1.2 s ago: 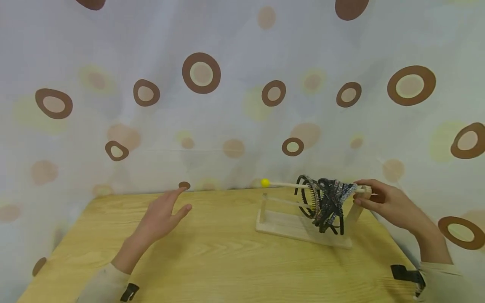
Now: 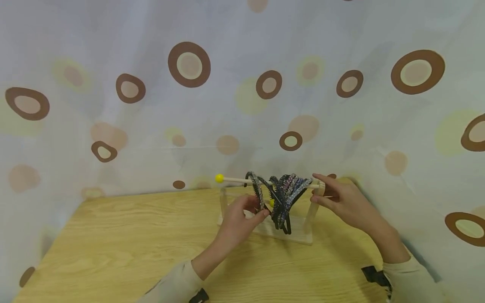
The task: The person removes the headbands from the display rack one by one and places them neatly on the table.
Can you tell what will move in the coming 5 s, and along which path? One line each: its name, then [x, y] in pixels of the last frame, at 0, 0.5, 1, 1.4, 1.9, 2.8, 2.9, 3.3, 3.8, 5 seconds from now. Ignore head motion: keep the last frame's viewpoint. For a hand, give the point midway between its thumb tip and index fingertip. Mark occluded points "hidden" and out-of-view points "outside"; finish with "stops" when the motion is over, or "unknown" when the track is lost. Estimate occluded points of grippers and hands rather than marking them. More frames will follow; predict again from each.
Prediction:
thin black toothed headband: [255, 190] [238, 182] [227, 179] [212, 184] [205, 178] [160, 199] [150, 201] [133, 206] [130, 207] [122, 212]
left hand: [269, 204] [257, 195] [229, 183] [208, 171] [192, 169] [152, 187] [144, 188] [127, 192] [126, 195] [139, 183]

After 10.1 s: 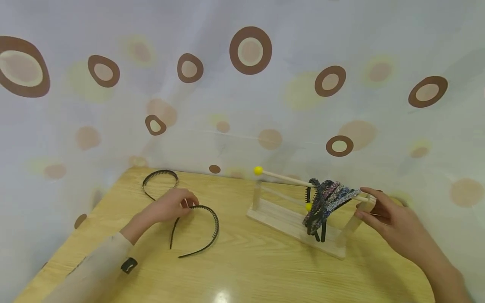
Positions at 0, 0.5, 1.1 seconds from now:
large black toothed headband: hidden [162, 227] [136, 221]

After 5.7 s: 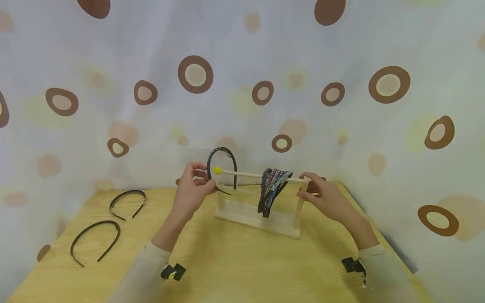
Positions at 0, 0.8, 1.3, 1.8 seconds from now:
black comb-tooth headband: [222, 169] [187, 166] [182, 185] [172, 196]
left hand: [218, 175] [179, 168] [172, 179] [165, 188]

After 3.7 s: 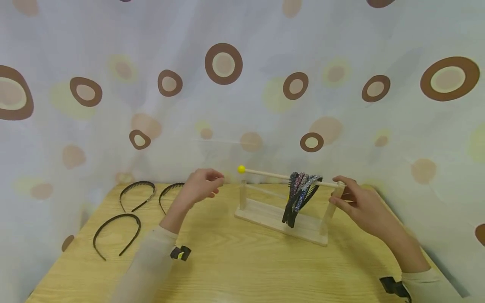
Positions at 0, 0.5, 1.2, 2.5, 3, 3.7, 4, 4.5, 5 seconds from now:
black comb-tooth headband: [293, 194] [293, 194] [293, 191] [283, 181] [283, 176] [281, 171] [284, 172] [281, 169] [277, 163]

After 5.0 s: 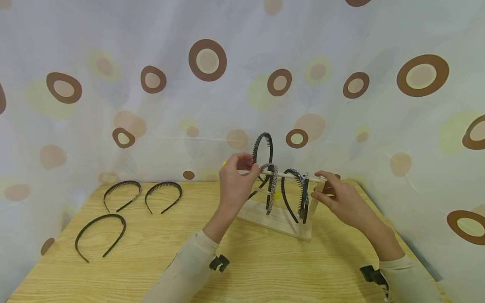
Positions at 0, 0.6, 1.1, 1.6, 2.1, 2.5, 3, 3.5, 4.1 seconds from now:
black comb-tooth headband: [262, 159] [256, 154] [257, 156] [257, 160] [253, 155] [259, 157] [257, 150] [232, 139] [195, 176]
left hand: [260, 162] [253, 159] [253, 162] [255, 165] [253, 161] [255, 163] [250, 158] [219, 151] [182, 173]

